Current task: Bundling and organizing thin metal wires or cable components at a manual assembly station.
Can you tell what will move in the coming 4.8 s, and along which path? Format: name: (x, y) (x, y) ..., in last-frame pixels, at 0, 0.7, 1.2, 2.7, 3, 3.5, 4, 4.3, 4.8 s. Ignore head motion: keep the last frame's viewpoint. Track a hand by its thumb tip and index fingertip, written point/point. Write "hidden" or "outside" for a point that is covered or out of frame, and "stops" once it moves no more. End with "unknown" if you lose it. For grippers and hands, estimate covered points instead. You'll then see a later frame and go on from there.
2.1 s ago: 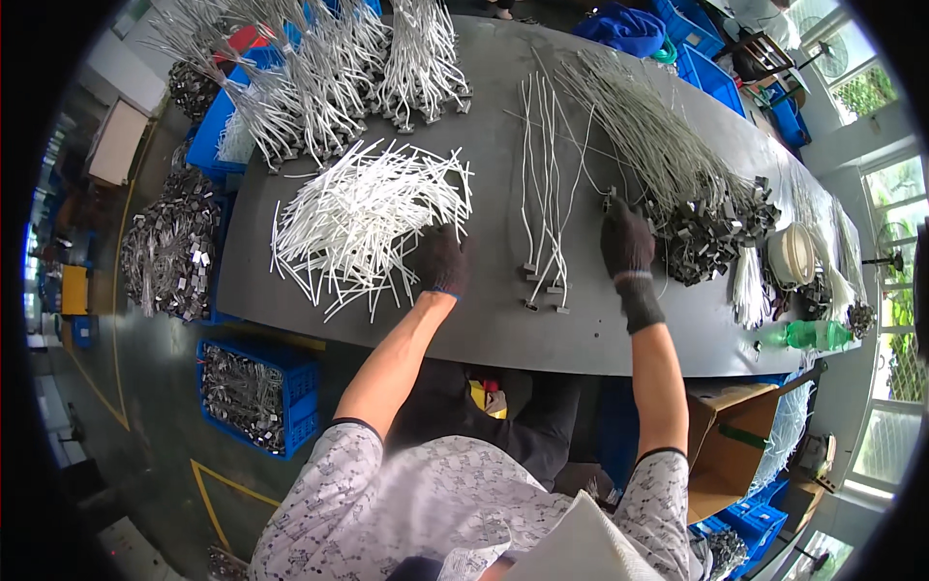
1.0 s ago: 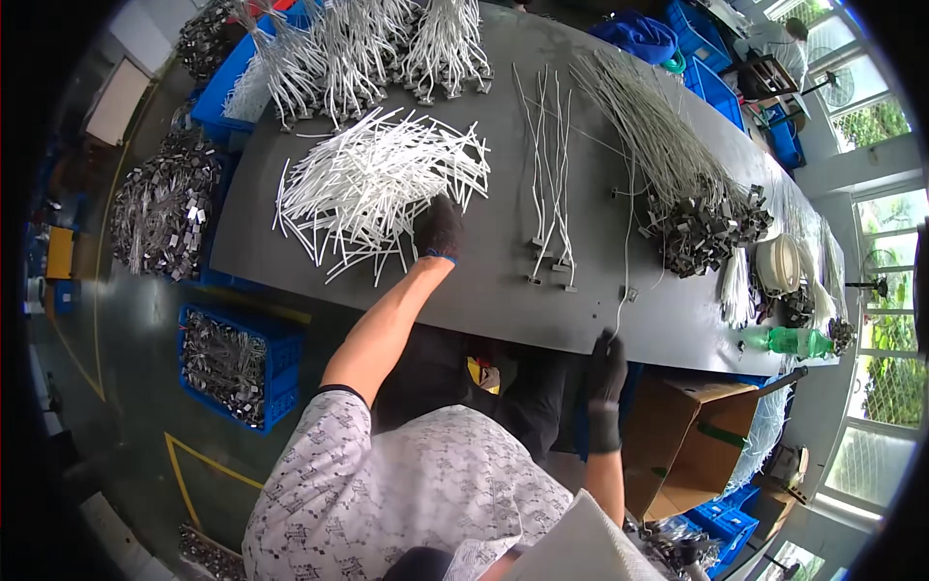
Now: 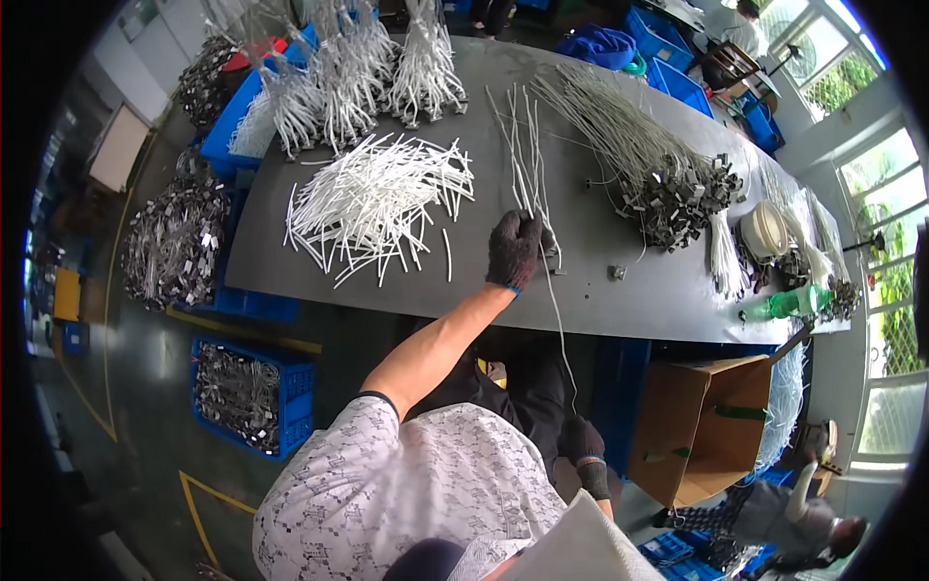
thin wire with metal clip: (559, 322) (592, 199) (573, 207) hidden hidden hidden hidden hidden hidden
short white sleeve tube: (524, 199) (575, 290) (568, 288) hidden hidden hidden hidden hidden hidden
thin wire with metal clip: (644, 240) (644, 240) (644, 240) (641, 293) (613, 358) (547, 303) (547, 318) (551, 228) (594, 223)
short white sleeve tube: (447, 254) (447, 254) (447, 254) (434, 253) (454, 245) (501, 207) (513, 211) (568, 271) (583, 301)
left hand: (541, 218)/(540, 228) (577, 316)/(575, 319) (575, 317)/(574, 314) (437, 266)/(435, 273) (457, 263)/(458, 268) (517, 223)/(520, 227) (523, 239)/(526, 247) (579, 302)/(577, 305) (581, 330)/(583, 329)
right hand: (562, 434)/(569, 429) (568, 331)/(579, 317) (550, 321)/(571, 298) (614, 351)/(618, 340) (572, 460)/(569, 457) (577, 418)/(577, 413) (576, 437)/(574, 432) (570, 384)/(571, 377) (607, 327)/(581, 311)

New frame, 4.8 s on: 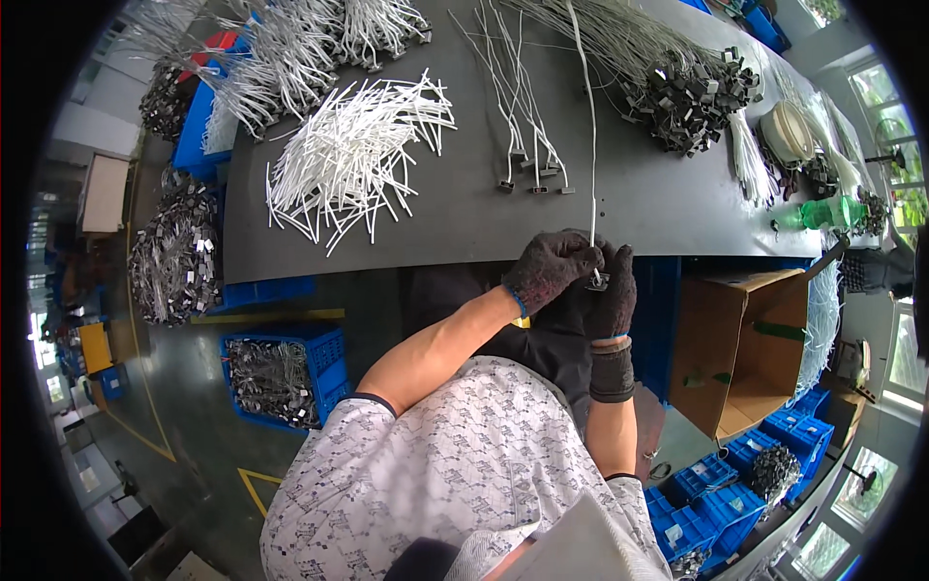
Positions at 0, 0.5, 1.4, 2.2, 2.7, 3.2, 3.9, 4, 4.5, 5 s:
thin wire with metal clip: (594, 131) (538, 87) hidden hidden hidden hidden hidden hidden hidden hidden
short white sleeve tube: (594, 225) (554, 150) hidden hidden hidden hidden hidden hidden hidden hidden
thin wire with metal clip: hidden hidden (660, 126) (605, 226) (601, 240) (545, 90) (533, 98) (533, 93) hidden hidden
short white sleeve tube: hidden hidden hidden (576, 145) (568, 136) (577, 178) (558, 168) (555, 157) hidden hidden
left hand: (597, 257)/(601, 256) (541, 166)/(537, 178) (442, 150)/(441, 155) (602, 166)/(603, 168) (585, 166)/(584, 173) (582, 196)/(588, 199) (574, 197)/(571, 201) (557, 174)/(553, 181) (443, 133)/(437, 139) (452, 123)/(443, 127)
right hand: (627, 252)/(595, 235) (642, 205)/(636, 202) (671, 186)/(660, 198) (607, 351)/(609, 344) (595, 370)/(606, 356) (601, 242)/(594, 231) (588, 197)/(571, 199) (606, 179)/(596, 181) (576, 104)/(580, 94) (625, 149)/(628, 156)

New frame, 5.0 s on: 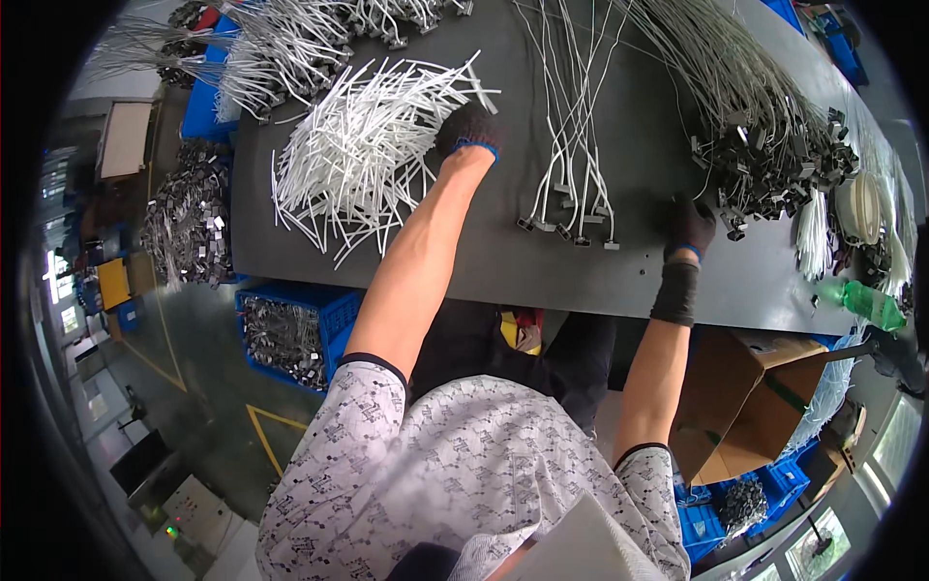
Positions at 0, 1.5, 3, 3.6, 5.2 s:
thin wire with metal clip: (707, 160) (612, 288) hidden hidden hidden
short white sleeve tube: (480, 94) (551, 148) hidden hidden hidden
thin wire with metal clip: hidden hidden (715, 154) (653, 317) (652, 160)
short white sleeve tube: hidden (489, 110) (488, 64) (526, 137) (658, 283)
left hand: (489, 122)/(478, 123) (578, 191)/(580, 196) (509, 87)/(504, 91) (529, 162)/(534, 161) (650, 309)/(647, 308)
right hand: (687, 189)/(689, 193) (609, 395)/(619, 387) (719, 229)/(738, 226) (600, 422)/(600, 422) (665, 342)/(664, 322)

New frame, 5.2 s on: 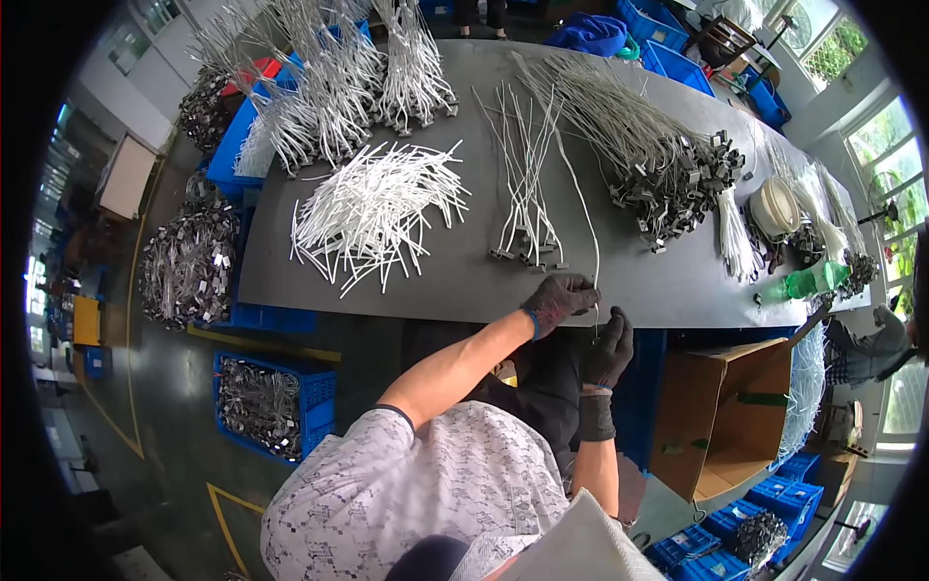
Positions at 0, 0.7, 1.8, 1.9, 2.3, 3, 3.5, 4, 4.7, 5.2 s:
thin wire with metal clip: hidden hidden (650, 238) (648, 242) (650, 291) (579, 291) (574, 267) (564, 165) hidden hidden
short white sleeve tube: hidden hidden hidden hidden hidden (506, 181) (546, 203) (565, 247) hidden hidden
thin wire with metal clip: hidden hidden hidden hidden hidden hidden hidden hidden (648, 228) (631, 362)
left hand: (598, 294)/(596, 298) (596, 309)/(597, 308) (461, 213)/(450, 216) (459, 214)/(449, 216) (452, 225)/(442, 223) (540, 198)/(542, 201) (566, 227)/(566, 236) (577, 275)/(581, 277) (447, 232)/(438, 233) (486, 240)/(488, 236)
right hand: (618, 321)/(615, 313) (586, 306)/(597, 288) (644, 259)/(650, 263) (645, 271)/(650, 275) (621, 399)/(622, 394) (590, 401)/(595, 397) (582, 394)/(581, 388) (597, 276)/(578, 272) (649, 266)/(640, 270) (597, 464)/(606, 454)

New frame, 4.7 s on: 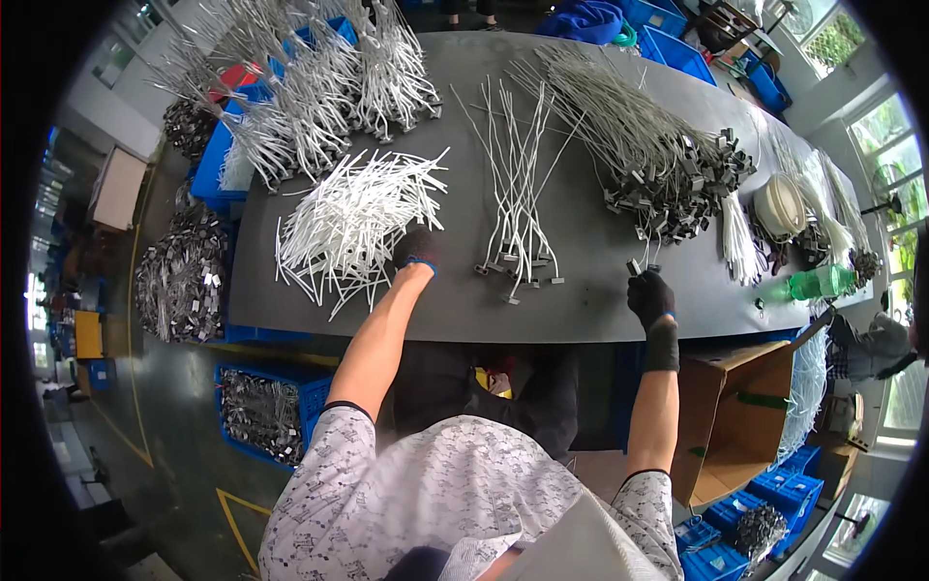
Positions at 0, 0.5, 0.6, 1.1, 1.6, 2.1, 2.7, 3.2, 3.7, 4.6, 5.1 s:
thin wire with metal clip: (647, 232) (629, 364) (622, 368) (576, 318) (590, 204) (568, 166) hidden hidden hidden hidden hidden
short white sleeve tube: hidden (478, 232) (515, 242) (530, 194) (587, 269) (568, 265) hidden hidden hidden hidden hidden
thin wire with metal clip: hidden (657, 246) (657, 246) (657, 246) (657, 246) (657, 246) (656, 245) (650, 244) (582, 336) (583, 197) (588, 180)
short white sleeve tube: hidden hidden hidden hidden hidden hidden hidden hidden (534, 231) (585, 261) (585, 283)
left hand: (435, 241)/(427, 242) (475, 254)/(477, 250) (514, 259)/(518, 253) (545, 217)/(549, 222) (592, 288)/(584, 298) (575, 297)/(566, 306) (462, 224)/(450, 224) (457, 244)/(453, 249) (524, 245)/(524, 243) (589, 276)/(587, 288) (577, 317)/(569, 318)
right hand: (647, 273)/(639, 277) (595, 467)/(604, 457) (585, 474)/(593, 465) (597, 431)/(603, 424) (593, 359)/(588, 361) (581, 287)/(584, 280) (642, 266)/(647, 273) (637, 277)/(645, 280) (589, 454)/(588, 456) (583, 361)/(579, 358) (568, 319)/(582, 308)

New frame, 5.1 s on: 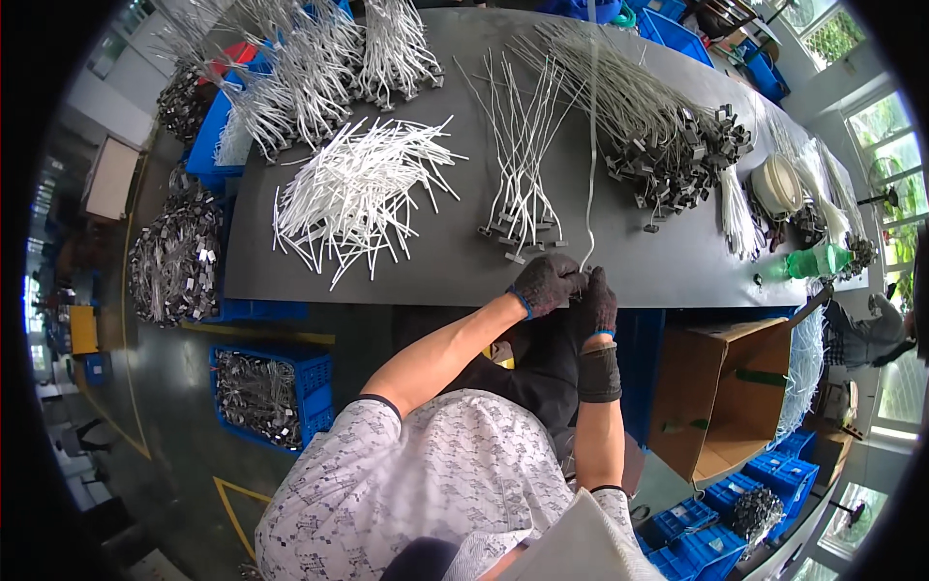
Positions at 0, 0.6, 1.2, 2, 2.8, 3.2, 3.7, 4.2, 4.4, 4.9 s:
thin wire with metal clip: (592, 145) (563, 147) hidden hidden hidden hidden hidden hidden hidden hidden
short white sleeve tube: (589, 247) (555, 210) hidden hidden hidden hidden hidden hidden hidden hidden
thin wire with metal clip: hidden hidden (643, 225) (583, 246) (573, 264) (566, 130) (529, 151) hidden hidden hidden
short white sleeve tube: hidden hidden hidden (535, 187) (541, 159) (578, 248) hidden hidden hidden hidden
thin wire with metal clip: hidden hidden hidden hidden hidden hidden hidden (651, 230) (626, 299) (586, 246)
short white sleeve tube: hidden hidden hidden hidden hidden hidden hidden hidden (457, 196) (567, 210)
thin wire with metal clip: hidden hidden hidden hidden hidden hidden hidden (656, 208) (636, 254) (642, 263)
left hand: (583, 279)/(574, 281) (555, 229)/(546, 239) (446, 195)/(435, 194) (529, 203)/(530, 202) (560, 192)/(559, 203) (591, 284)/(591, 283) (525, 229)/(525, 230) (442, 214)/(431, 215) (462, 214)/(460, 219) (581, 235)/(579, 234)
right hand: (572, 284)/(586, 273) (630, 238)/(645, 232) (623, 303)/(620, 306) (587, 367)/(589, 363) (575, 392)/(579, 380) (583, 280)/(593, 262) (639, 221)/(662, 213) (635, 307)/(636, 305) (614, 395)/(617, 392) (589, 383)/(593, 373)

